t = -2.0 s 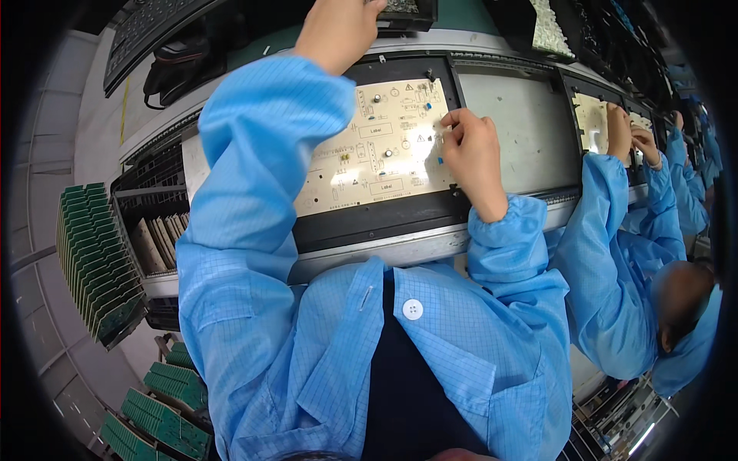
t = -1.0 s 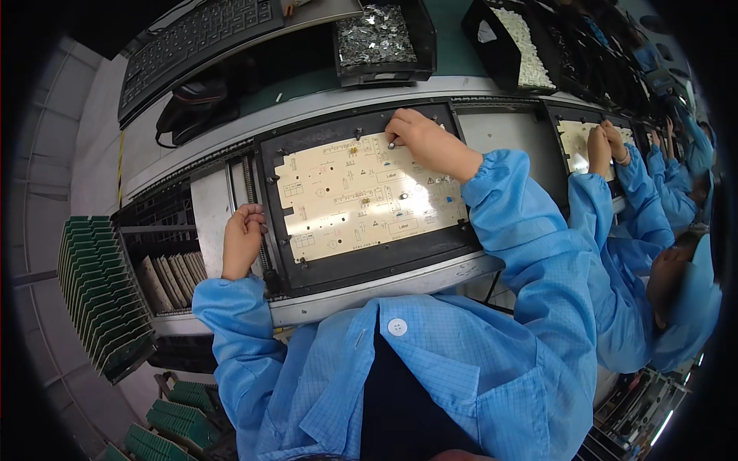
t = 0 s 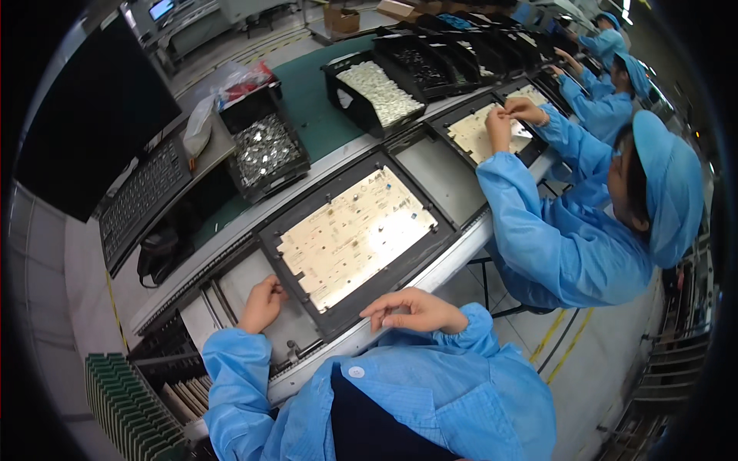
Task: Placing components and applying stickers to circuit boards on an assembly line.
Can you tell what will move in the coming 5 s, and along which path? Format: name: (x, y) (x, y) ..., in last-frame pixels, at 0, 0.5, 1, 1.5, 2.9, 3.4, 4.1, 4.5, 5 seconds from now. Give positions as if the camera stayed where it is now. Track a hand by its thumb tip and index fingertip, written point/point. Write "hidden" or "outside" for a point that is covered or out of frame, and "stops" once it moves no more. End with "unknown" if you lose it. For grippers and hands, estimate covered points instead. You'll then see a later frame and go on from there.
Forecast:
cream circuit board: (355, 236) (407, 201) stops
black board carrier tray: (355, 241) (401, 208) (430, 183) stops
black board carrier tray: hidden hidden hidden outside (257, 347) (275, 301) (267, 309) (273, 305) (271, 303)
left hand: (274, 295)/(284, 285) (326, 263)/(331, 247) (214, 392)/(191, 378) outside outside/(207, 430) (187, 356)/(210, 344) (172, 422)/(165, 454) (164, 442)/(164, 457) (169, 455)/outside
right hand: (383, 326)/(362, 318) (365, 346)/(349, 339) (338, 364)/(326, 363) (330, 291)/(326, 295) (344, 342)/(297, 300) (351, 289)/(324, 254) (344, 265)/(337, 250) (349, 254)/(345, 233) (341, 268)/(338, 241)

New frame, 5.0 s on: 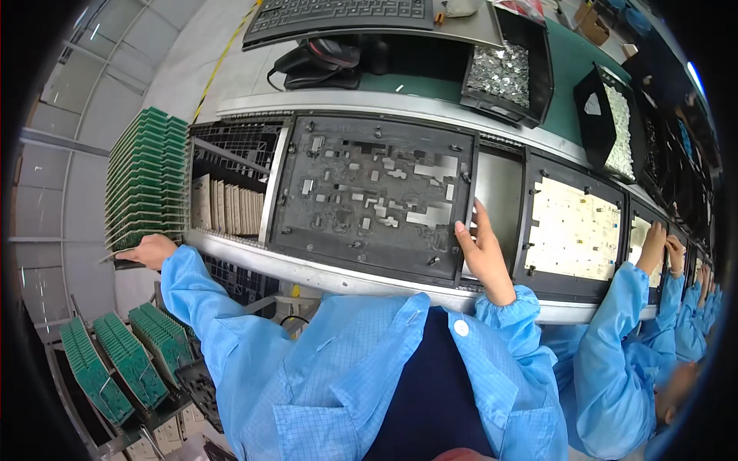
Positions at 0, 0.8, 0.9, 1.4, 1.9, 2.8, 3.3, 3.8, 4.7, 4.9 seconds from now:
cream circuit board: (136, 248) (366, 178) (375, 180) (376, 183) (372, 196) stops
left hand: (144, 241)/(122, 257) (275, 157)/(276, 132) (290, 156)/(290, 128) (291, 160)/(288, 137) (301, 163)/(296, 130) unknown
right hand: (457, 225)/(472, 200) (467, 188)/(503, 126) (463, 180)/(487, 125) (452, 186)/(464, 147) (486, 172)/(490, 148) (479, 155)/(482, 143) (456, 145)/(465, 143) (387, 134)/(387, 130) (360, 130)/(359, 118) (338, 125)/(333, 113)

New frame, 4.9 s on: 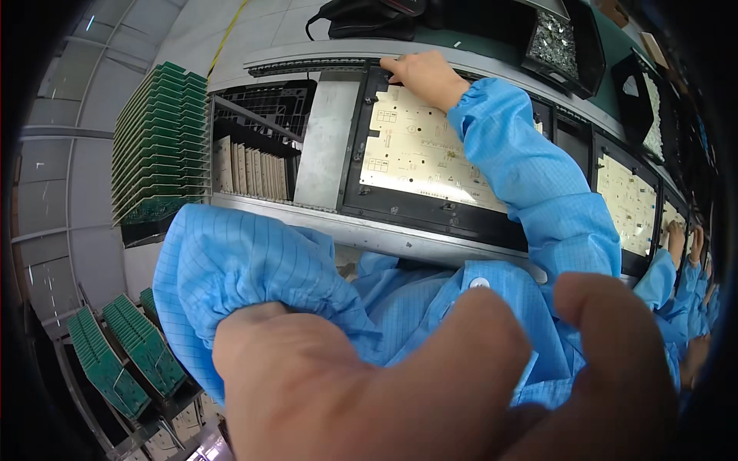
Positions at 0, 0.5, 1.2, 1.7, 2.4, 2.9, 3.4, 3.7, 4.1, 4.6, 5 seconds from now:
bunch of small metal terminals: hidden hidden hidden hidden hidden hidden hidden (551, 49) (555, 44) (567, 56) (519, 143)
left hand: (459, 325)/(451, 267) (495, 252)/(509, 216) (377, 164)/(379, 155) (365, 202)/(370, 192) (371, 166)/(374, 154) (333, 134)/(343, 133) (309, 136)/(316, 132) (313, 140)/(318, 135) stops
right hand: (397, 76)/(389, 63) (394, 84)/(407, 76) (455, 206)/(466, 204) (529, 241)/(541, 231) (545, 203)/(550, 195) (568, 205)/(568, 189) (546, 62)/(560, 61) (533, 53)/(544, 51) (545, 44)/(546, 40) (555, 54)/(551, 49) (514, 136)/(509, 133)

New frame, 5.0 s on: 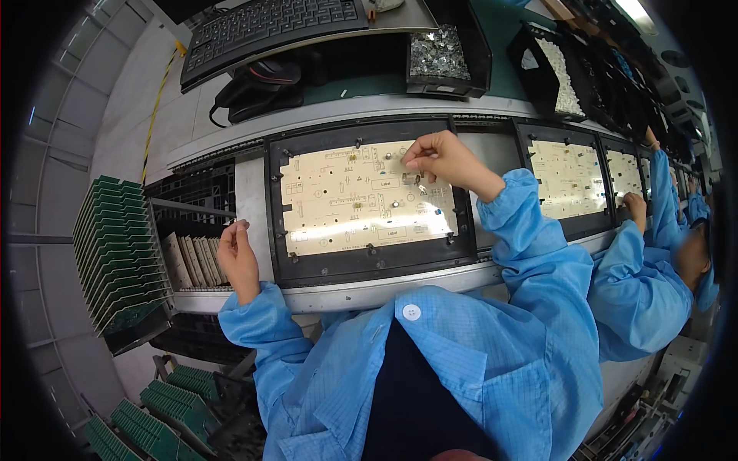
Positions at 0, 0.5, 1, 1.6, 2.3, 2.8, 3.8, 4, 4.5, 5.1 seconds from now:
left hand: (239, 225)/(243, 220) (240, 226)/(244, 221) (237, 226)/(240, 221) (375, 184)/(368, 176) (392, 149)/(390, 148) (399, 147)/(398, 148) (407, 174)/(408, 170) (409, 173)/(409, 168) (357, 134)/(355, 129) (359, 130)/(355, 126)
right hand: (411, 164)/(406, 163) (443, 155)/(440, 156) (451, 164)/(448, 167) (435, 168)/(432, 171) (455, 155)/(447, 157) (460, 156)/(453, 157) (445, 67)/(444, 66) (433, 129)/(431, 128) (430, 141)/(430, 135) (435, 145)/(433, 130)

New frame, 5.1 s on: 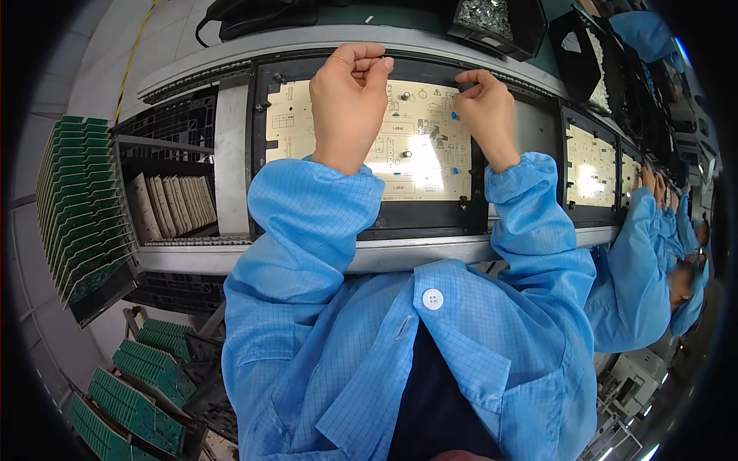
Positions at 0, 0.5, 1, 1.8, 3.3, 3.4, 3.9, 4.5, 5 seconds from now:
left hand: (386, 59)/(380, 54) (393, 83)/(395, 84) (432, 92)/(427, 89) (432, 103)/(426, 96) (443, 145)/(444, 140) (448, 149)/(447, 144) (449, 151)/(447, 147) (434, 150)/(433, 144) (418, 118)/(417, 111)
right hand: (462, 97)/(463, 80) (450, 134)/(448, 129) (471, 128)/(474, 124) (483, 112)/(480, 105) (491, 121)/(486, 115) (502, 122)/(497, 113) (501, 128)/(496, 123) (463, 145)/(462, 141) (468, 150)/(467, 146)

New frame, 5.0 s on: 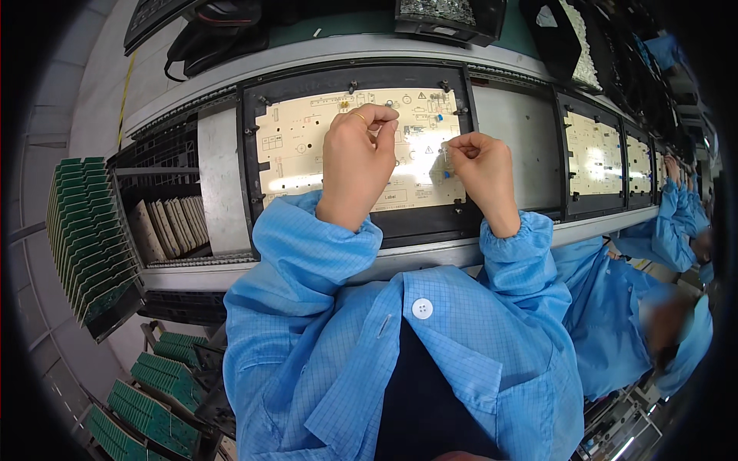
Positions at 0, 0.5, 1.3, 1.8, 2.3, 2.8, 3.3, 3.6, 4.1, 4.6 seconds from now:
black board carrier tray: (361, 154) (361, 154) (361, 154) (361, 154) (361, 154) (361, 154) (361, 154) (376, 154) (402, 145) (443, 154)
cream circuit board: (361, 151) (361, 151) (361, 151) (361, 151) (361, 151) (361, 151) (361, 151) (377, 149) (404, 141) (446, 149)
left hand: (391, 124)/(390, 116) (396, 138)/(397, 134) (433, 154)/(432, 146) (404, 141)/(404, 130) (403, 136)/(398, 130) (396, 140)/(395, 136) (417, 11)/(413, 4) (312, 73)/(318, 46) (266, 147)/(284, 131) (303, 137)/(324, 130)
right hand: (453, 149)/(452, 146) (424, 129)/(423, 123) (487, 132)/(485, 127) (457, 149)/(456, 144) (457, 147)/(456, 144) (482, 144)/(478, 137) (477, 151)/(478, 135) (470, 164)/(476, 131) (521, 199)/(530, 167) (408, 230)/(386, 203)

